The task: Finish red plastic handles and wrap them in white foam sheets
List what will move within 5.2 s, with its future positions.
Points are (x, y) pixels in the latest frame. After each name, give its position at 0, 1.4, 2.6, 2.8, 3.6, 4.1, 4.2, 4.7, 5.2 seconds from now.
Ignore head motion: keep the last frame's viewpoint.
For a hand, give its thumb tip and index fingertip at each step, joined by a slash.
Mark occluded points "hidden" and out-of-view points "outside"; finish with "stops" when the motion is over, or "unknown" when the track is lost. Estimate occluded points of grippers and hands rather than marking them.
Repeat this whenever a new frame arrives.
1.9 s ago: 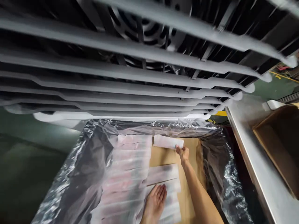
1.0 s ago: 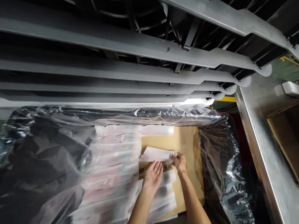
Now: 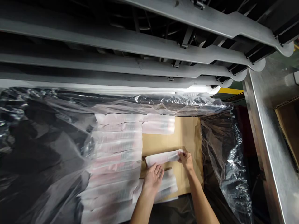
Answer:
foam-wrapped handle: (164, 157) (158, 131) stops
foam-wrapped handle bunch: (160, 185) (155, 186) (156, 142) (159, 142) stops
left hand: (156, 162)/(157, 161) (152, 189)/(155, 191) (156, 146)/(158, 146) (155, 149)/(152, 146) (129, 147)/(128, 130) (127, 177)/(130, 156) (126, 179)/(130, 159) (122, 188)/(124, 171) (118, 205)/(122, 195)
right hand: (177, 151)/(177, 152) (170, 177)/(171, 179) (171, 135)/(171, 134) (177, 135)/(178, 134) (178, 178)/(179, 172) (183, 203)/(182, 191) (183, 212)/(182, 199) outside/(190, 210) outside/(184, 211)

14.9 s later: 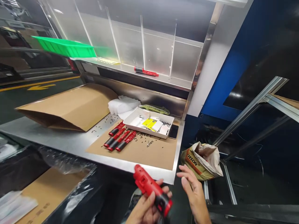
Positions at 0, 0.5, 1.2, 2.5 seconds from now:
red and black plastic handle: (152, 189) (124, 146) (115, 127) (127, 113)
left hand: (153, 186)/(157, 177) (130, 145)/(134, 145) (121, 126)/(126, 128) (131, 118)/(131, 118)
right hand: (178, 182)/(173, 178) (135, 150)/(136, 153) (128, 131)/(129, 134) (147, 144)/(147, 143)

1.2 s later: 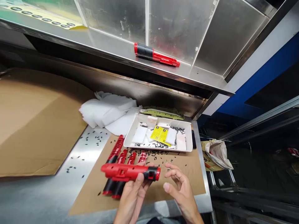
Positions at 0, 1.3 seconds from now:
red and black plastic handle: (131, 172) (144, 139)
left hand: (147, 173)/(146, 162) (156, 150)/(150, 145)
right hand: (165, 182)/(164, 181) (168, 164)/(168, 162)

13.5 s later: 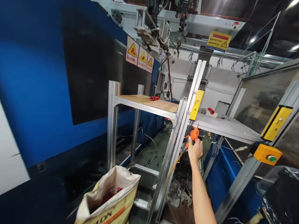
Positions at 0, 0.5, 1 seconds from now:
orange air blow gun: (193, 135) (231, 135) outside
right hand: (190, 138)/(194, 139) (223, 140)/(222, 130) outside

